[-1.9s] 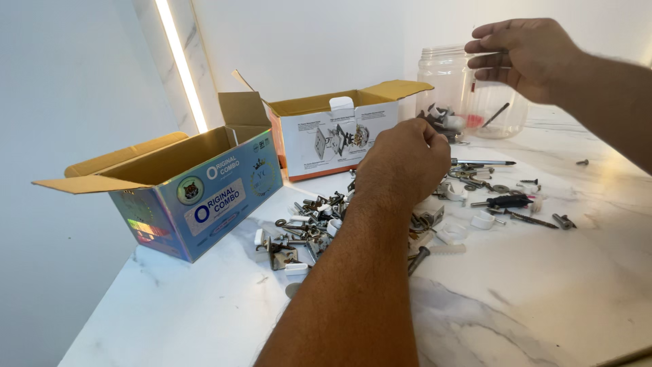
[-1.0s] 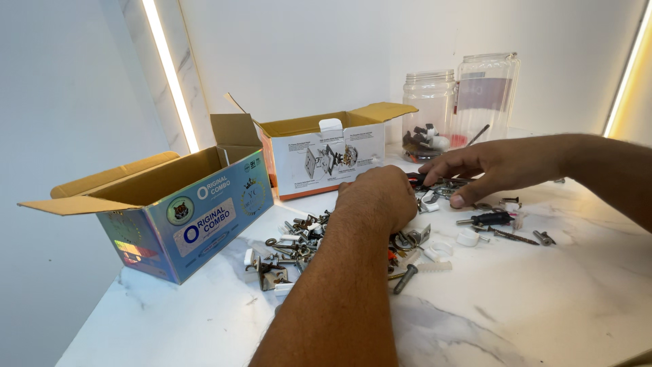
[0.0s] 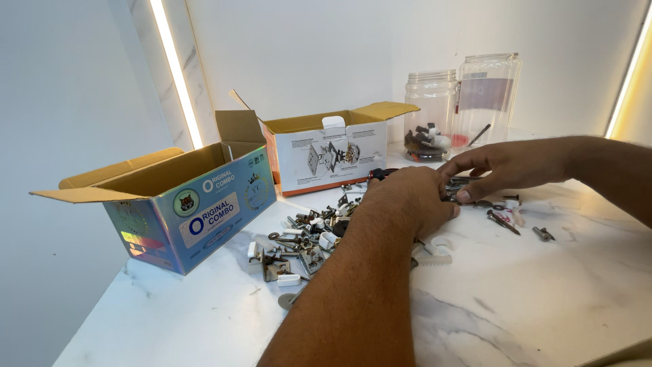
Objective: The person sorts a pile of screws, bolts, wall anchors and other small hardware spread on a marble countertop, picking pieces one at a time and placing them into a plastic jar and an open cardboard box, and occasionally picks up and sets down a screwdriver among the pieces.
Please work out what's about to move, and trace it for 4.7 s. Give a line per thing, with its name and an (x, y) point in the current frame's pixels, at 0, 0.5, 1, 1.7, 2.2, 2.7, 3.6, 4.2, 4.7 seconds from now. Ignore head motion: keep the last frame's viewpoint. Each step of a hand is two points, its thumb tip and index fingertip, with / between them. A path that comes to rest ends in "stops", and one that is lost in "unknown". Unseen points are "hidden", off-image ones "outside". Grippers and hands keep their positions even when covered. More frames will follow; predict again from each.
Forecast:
black plug with metal tip: (451, 197) (434, 162) (434, 162) (438, 146) (437, 136) (454, 66) hidden hidden hidden
left hand: (457, 215)/(438, 208) (447, 179)/(425, 171) (431, 170)/(427, 163) (433, 158)/(422, 164) (424, 148)/(415, 171) (422, 164)/(407, 178) (423, 186)/(366, 185) (388, 203)/(373, 193) (409, 190)/(383, 182)
right hand: (452, 199)/(437, 188) (445, 162)/(431, 170) (446, 153)/(437, 162) (446, 153)/(432, 146) (449, 143)/(436, 135) (470, 62)/(465, 63) (414, 184)/(399, 168) (427, 185)/(421, 173) (422, 203)/(417, 196)

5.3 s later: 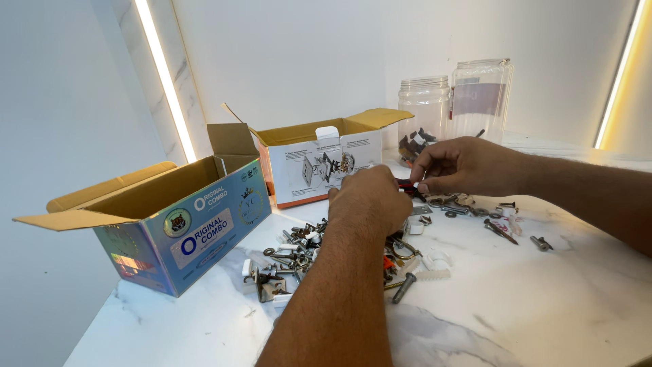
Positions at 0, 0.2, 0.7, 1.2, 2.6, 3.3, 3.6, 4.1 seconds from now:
small metal screw: hidden hidden hidden (417, 202) hidden (413, 155) (418, 157) hidden
left hand: (400, 207)/(390, 201) (406, 216)/(388, 202) (396, 217)/(384, 206) (406, 196)/(397, 202) (437, 143)/(394, 180) (406, 161)/(392, 181) (411, 157)/(398, 176) (298, 99)/(289, 124)
right hand: (422, 190)/(416, 186) (415, 201)/(408, 193) (419, 212)/(416, 207) (419, 204)/(421, 198) (427, 160)/(420, 157) (423, 159)/(427, 162) (423, 158)/(422, 162) (421, 173)/(410, 170)

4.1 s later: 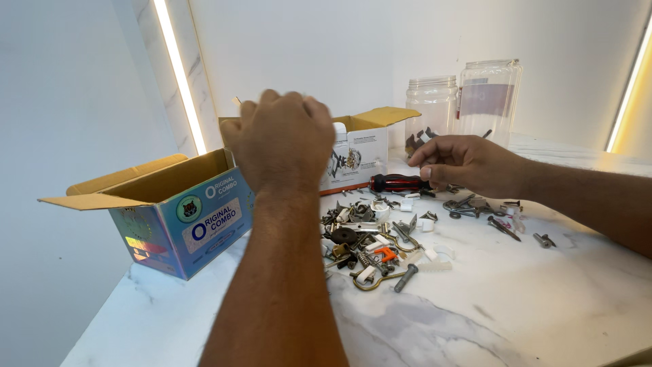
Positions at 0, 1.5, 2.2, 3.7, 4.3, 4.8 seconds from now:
silver metal latch piece: (361, 226) (361, 226) (361, 226) (389, 211) (401, 175) (406, 173)
left hand: (306, 95)/(297, 119) (383, 219)/(356, 206) (358, 199)/(344, 200) (358, 204)/(349, 204) (387, 178)/(375, 185) (402, 174)/(378, 185)
right hand: (426, 171)/(415, 168) (415, 240)/(382, 214) (400, 235)/(380, 222) (404, 211)/(396, 202) (414, 175)/(406, 173) (414, 173)/(431, 190)

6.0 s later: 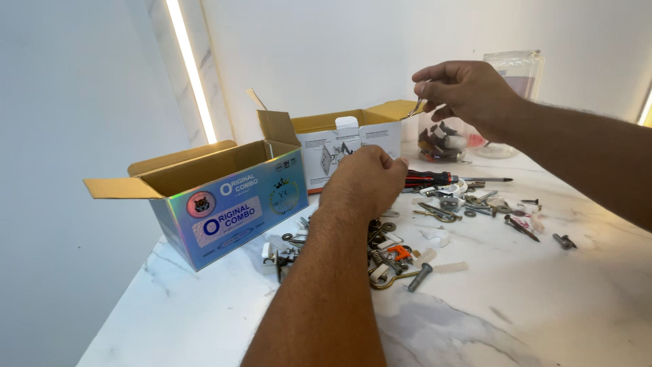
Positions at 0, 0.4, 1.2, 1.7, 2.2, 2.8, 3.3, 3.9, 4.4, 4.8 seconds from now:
silver metal latch piece: (418, 105) (398, 83) hidden hidden hidden (418, 143) (418, 146) (417, 151) (416, 155) (429, 157)
clear plastic jar holding dark parts: (442, 124) (442, 124) (442, 124) (442, 124) (442, 124) (468, 104) (480, 106) stops
left hand: (399, 166)/(387, 177) (402, 171)/(392, 182) (399, 199)/(392, 196) (399, 201)/(394, 199) (400, 203)/(395, 202) (395, 204)/(388, 203) (391, 207)/(385, 206) (393, 206)/(386, 205) (389, 205)/(382, 204) (402, 186)/(388, 158)
right hand: (422, 96)/(417, 90) (412, 109)/(409, 82) (429, 166)/(424, 167) (430, 167)/(424, 169) (410, 151)/(406, 130) (419, 144)/(430, 132) (417, 159)/(415, 145) (414, 161)/(418, 146) (422, 157)/(414, 153) (425, 153)/(423, 143)

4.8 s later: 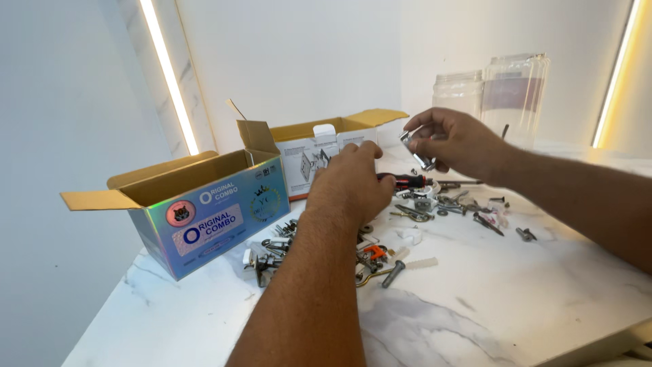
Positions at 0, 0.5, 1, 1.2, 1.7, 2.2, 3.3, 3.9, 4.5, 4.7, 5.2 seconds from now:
silver metal latch piece: (417, 150) (398, 163) (338, 108) hidden hidden hidden hidden hidden hidden hidden hidden
brass screw hook: (413, 215) (413, 215) (413, 215) (413, 215) (413, 215) (413, 215) (403, 160) (413, 170) (405, 153) (405, 154) (470, 61)
left hand: (391, 184)/(375, 155) (394, 178)/(389, 164) (326, 114)/(327, 117) (317, 86)/(313, 88) (418, 209)/(374, 183) (407, 207)/(397, 206) (401, 141)/(390, 144) (409, 182)/(398, 180) (392, 167)/(384, 171) (397, 170)/(386, 171) (407, 206)/(405, 203)
right hand: (413, 147)/(410, 135) (407, 159)/(403, 153) (413, 159)/(405, 161) (414, 163)/(407, 168) (421, 157)/(413, 147) (412, 194)/(405, 168) (416, 160)/(407, 162) (415, 151)/(409, 151) (427, 137)/(411, 141) (427, 135)/(418, 139) (485, 50)/(484, 46)

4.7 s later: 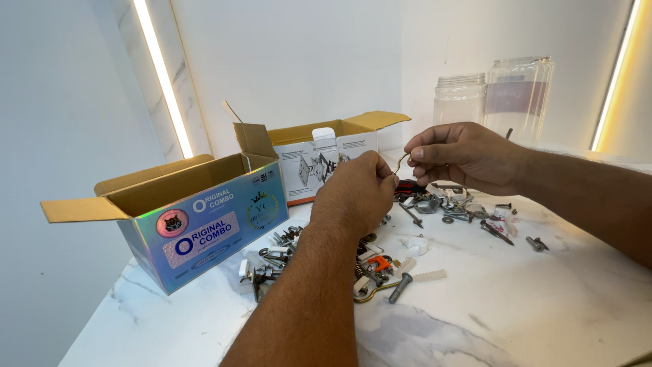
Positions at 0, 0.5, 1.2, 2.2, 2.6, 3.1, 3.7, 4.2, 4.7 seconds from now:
brass screw hook: (401, 163) (461, 84) (467, 83) (454, 87) (450, 82) (442, 87) (443, 90) stops
clear plastic jar holding dark parts: (458, 107) (458, 107) (458, 107) (458, 107) (458, 107) (458, 107) (447, 115) (446, 115) (453, 114)
left hand: (392, 181)/(382, 182) (401, 217)/(398, 215) stops
right hand: (421, 150)/(412, 154) (473, 77)/(472, 74) (475, 75)/(471, 74) (465, 83)/(462, 74) (460, 79)/(454, 85) (466, 80)/(457, 60) (441, 92)/(449, 73) (443, 78)/(456, 77) (458, 68)/(460, 70)

